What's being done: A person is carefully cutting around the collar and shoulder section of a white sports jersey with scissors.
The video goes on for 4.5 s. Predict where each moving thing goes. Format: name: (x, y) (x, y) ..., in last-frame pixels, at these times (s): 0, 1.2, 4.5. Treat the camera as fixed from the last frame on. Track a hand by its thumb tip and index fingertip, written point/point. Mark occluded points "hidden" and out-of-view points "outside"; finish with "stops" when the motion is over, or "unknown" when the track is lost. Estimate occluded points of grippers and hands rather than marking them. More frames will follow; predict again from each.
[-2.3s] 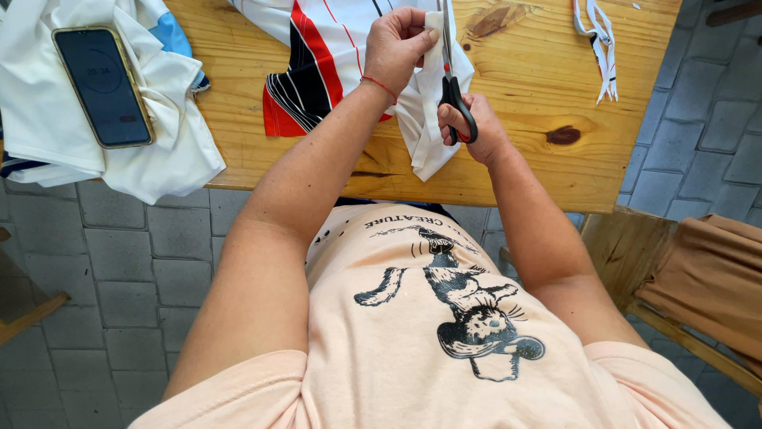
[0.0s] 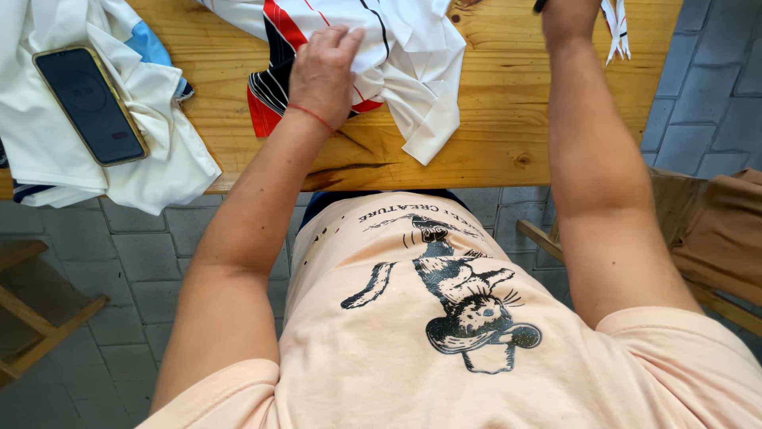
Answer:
black-handled scissors: hidden (427, 2) (481, 86)
white jersey with red and black stripes: (363, 54) hidden (320, 41)

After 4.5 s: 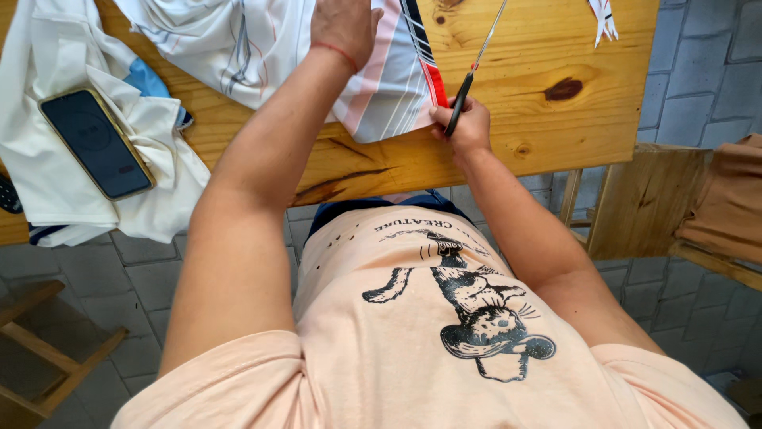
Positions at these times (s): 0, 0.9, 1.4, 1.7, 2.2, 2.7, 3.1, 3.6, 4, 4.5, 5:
black-handled scissors: (469, 79) (486, 112) (481, 176) (472, 170) (465, 161) (464, 157) stops
white jersey with red and black stripes: (304, 54) (369, 110) (371, 111) (370, 110) (367, 105) (366, 105) (365, 104) (363, 103) (362, 102) (355, 98) (353, 98)
left hand: (382, 10)/(365, 4) (445, 122)/(443, 123) (445, 124)/(446, 126) (434, 114)/(440, 129) (446, 120)/(446, 125) (450, 117)/(449, 125) (451, 117)/(450, 125) (450, 119)/(449, 126) (450, 119)/(449, 126) (438, 97)/(429, 99) (445, 101)/(436, 96)
right hand: (430, 108)/(447, 104) (454, 135)/(460, 136) (483, 195)/(479, 212) (468, 187)/(471, 204) (458, 180)/(462, 194) (455, 177)/(461, 187) (456, 176)/(465, 188) (456, 176)/(469, 191) (455, 177)/(473, 191) (454, 179)/(474, 193) (459, 174)/(464, 190)

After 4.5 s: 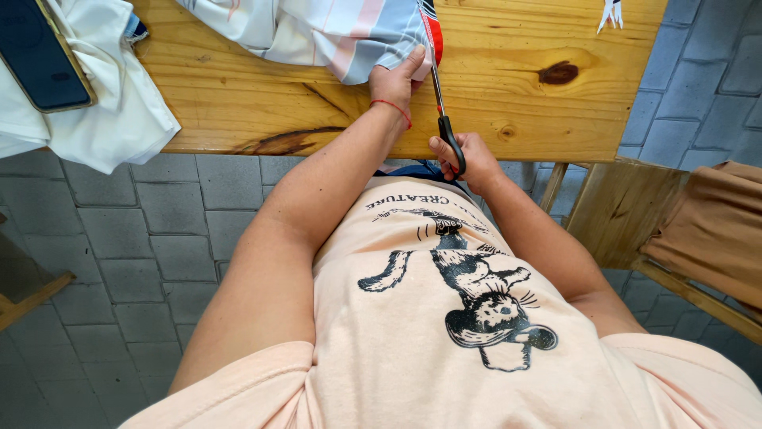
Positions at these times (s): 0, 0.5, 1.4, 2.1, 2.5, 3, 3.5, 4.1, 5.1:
black-handled scissors: (443, 117) (442, 111) (444, 92) (441, 95) (443, 95) (439, 104) (436, 92) stops
white jersey with red and black stripes: (333, 33) (331, 31) (331, 33) (325, 26) (321, 20) (313, 12) (314, 16) (314, 15) (310, 11)
left hand: (424, 47)/(415, 50) (431, 52)/(423, 47) (433, 58)/(422, 45) (432, 59)/(422, 45) (437, 54)/(427, 49) (430, 37)/(418, 33) (429, 42)/(422, 38) (428, 44)/(419, 47) (429, 46)/(421, 39)
right hand: (427, 138)/(446, 158) (433, 132)/(437, 153) (435, 112)/(435, 136) (430, 114)/(439, 138) (432, 116)/(441, 139) (427, 126)/(442, 146) (430, 114)/(430, 138) (424, 109)/(433, 129) (424, 111)/(441, 130)

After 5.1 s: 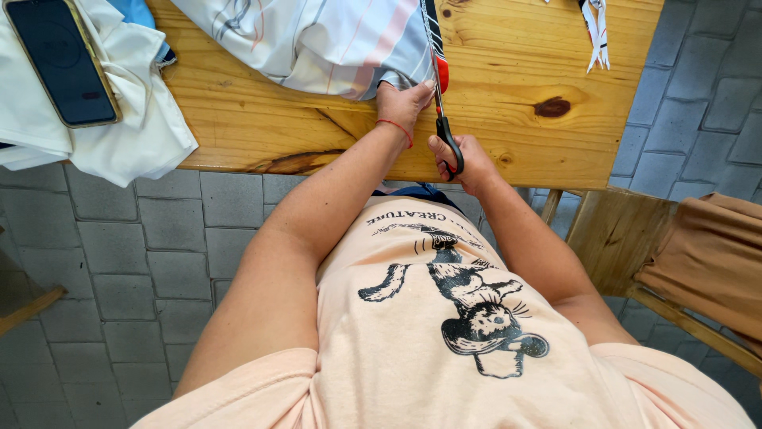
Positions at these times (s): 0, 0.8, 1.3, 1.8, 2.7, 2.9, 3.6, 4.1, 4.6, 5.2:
black-handled scissors: (442, 118) (440, 120) (439, 105) (438, 106) (436, 107) (438, 104) (434, 89) stops
left hand: (434, 79)/(426, 73) (434, 65)/(422, 62) (433, 72)/(422, 68) (434, 73)/(422, 70) (433, 77)/(423, 71) (432, 79)/(419, 79) (431, 83)/(418, 85) (437, 83)/(420, 79) (434, 80)/(417, 81) (422, 90)/(410, 89)
right hand: (429, 137)/(444, 155) (427, 141)/(437, 153) (430, 122)/(432, 147) (427, 125)/(435, 147) (424, 124)/(436, 147) (426, 121)/(432, 144) (424, 105)/(429, 132) (424, 102)/(432, 132) (427, 106)/(437, 135) (423, 100)/(435, 129)

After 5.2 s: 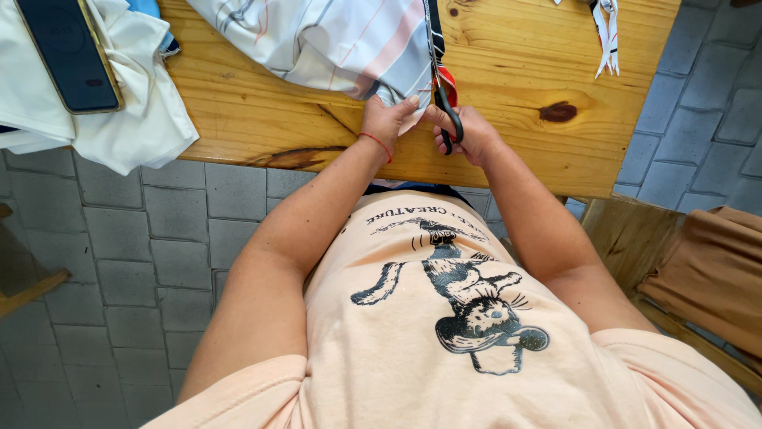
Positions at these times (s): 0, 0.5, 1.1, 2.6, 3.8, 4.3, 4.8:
black-handled scissors: (439, 93) (439, 95) (438, 94) (433, 90) (439, 80) (436, 79) (437, 72)
white jersey with red and black stripes: (331, 45) (323, 39) (317, 33) (311, 30) stops
left hand: (424, 90)/(413, 89) (416, 104)/(409, 107) (405, 115)/(409, 122) (410, 103)/(403, 28) (408, 139)/(430, 108) stops
right hand: (424, 101)/(435, 130) (422, 106)/(433, 130) (419, 107)/(431, 132) (418, 104)/(426, 125) (419, 89)/(431, 119) (418, 89)/(432, 120) (418, 79)/(428, 113)

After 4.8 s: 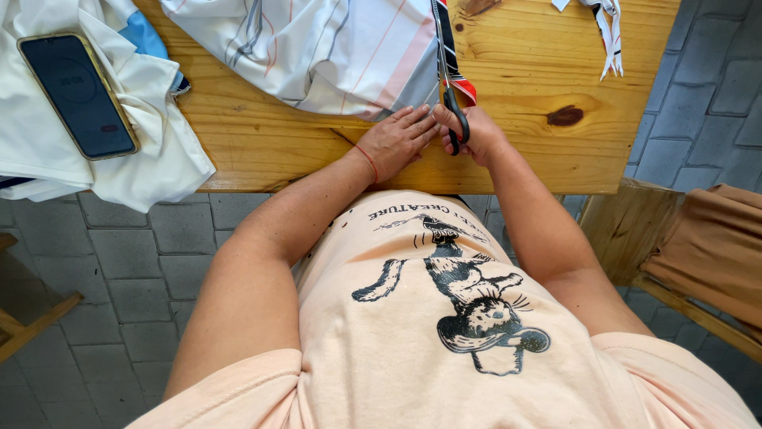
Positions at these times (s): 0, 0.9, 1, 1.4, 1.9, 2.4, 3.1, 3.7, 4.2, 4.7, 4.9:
white jersey with red and black stripes: (319, 54) (319, 53) (319, 52) (318, 52) (318, 51) (316, 52) (315, 50) (315, 49) (316, 48) (310, 31) (330, 13)
left hand: (418, 157)/(441, 125) (418, 160)/(440, 128) (418, 160)/(440, 129) (418, 160)/(440, 130) (417, 161)/(437, 132) (417, 161)/(439, 131) (416, 160)/(438, 131) (415, 160)/(437, 130) (431, 130)/(442, 116) (403, 5)/(398, 1) outside
right hand: (431, 101)/(442, 130) (422, 100)/(441, 123) (422, 103)/(443, 124) (427, 107)/(460, 122) (427, 107)/(459, 122) (422, 103)/(442, 127) (420, 95)/(436, 123) (424, 96)/(441, 124) (430, 98)/(449, 123) (443, 115)/(460, 132) (440, 112)/(460, 133)

